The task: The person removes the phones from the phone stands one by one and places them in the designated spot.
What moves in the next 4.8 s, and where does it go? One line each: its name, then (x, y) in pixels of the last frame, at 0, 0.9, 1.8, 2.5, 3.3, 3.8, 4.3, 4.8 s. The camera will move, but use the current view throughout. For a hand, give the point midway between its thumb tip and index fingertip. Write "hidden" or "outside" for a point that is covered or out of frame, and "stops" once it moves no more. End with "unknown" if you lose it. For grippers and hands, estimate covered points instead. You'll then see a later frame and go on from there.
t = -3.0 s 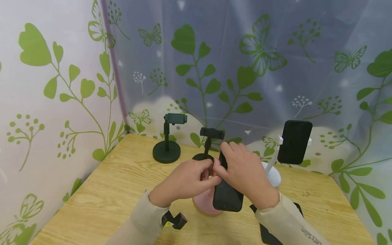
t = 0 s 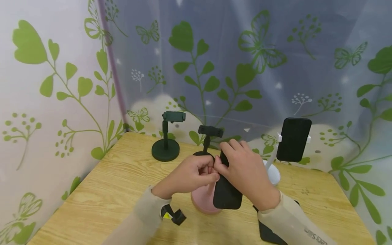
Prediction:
black smartphone: (229, 180) (229, 181) (228, 182) (229, 182) (229, 184) (230, 185) (231, 186) (230, 189)

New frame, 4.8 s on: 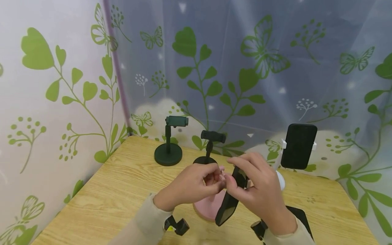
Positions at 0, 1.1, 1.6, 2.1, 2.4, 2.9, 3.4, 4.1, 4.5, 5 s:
black smartphone: (232, 195) (241, 207) (240, 208) (239, 209) (239, 208) (237, 210) stops
right hand: (226, 164) (242, 175) (240, 176) (240, 176) (239, 176) (237, 177) stops

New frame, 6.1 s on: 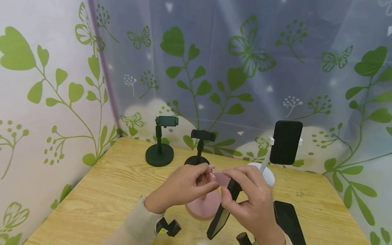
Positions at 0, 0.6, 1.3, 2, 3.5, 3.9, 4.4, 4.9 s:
black smartphone: (224, 209) (231, 209) (272, 211) (308, 208) (318, 228) (315, 228) stops
right hand: (223, 176) (233, 176) (272, 179) (302, 179) (299, 196) (294, 199) (292, 202) (301, 203)

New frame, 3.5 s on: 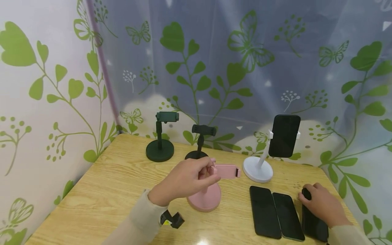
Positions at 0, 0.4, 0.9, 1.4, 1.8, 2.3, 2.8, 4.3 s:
black smartphone: (314, 217) (311, 218) (309, 218) (309, 218) (308, 218) (305, 218) (317, 214) (317, 214)
right hand: (296, 188) (292, 191) (289, 194) (298, 195) (297, 194) (293, 194) (283, 175) (242, 163)

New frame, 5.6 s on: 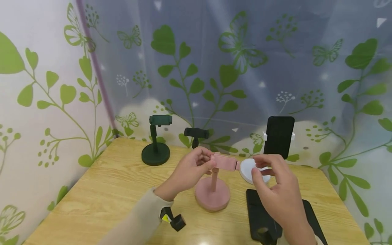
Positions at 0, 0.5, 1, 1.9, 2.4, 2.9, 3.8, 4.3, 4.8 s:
pink phone stand: (214, 182) (226, 165) (226, 158) stops
left hand: (215, 158) (222, 143) (226, 139) (209, 151) (201, 156) (201, 159) (200, 163) stops
right hand: (250, 161) (264, 163) (265, 164) (256, 162) (251, 160) (244, 162) (239, 164) (237, 165) (248, 158)

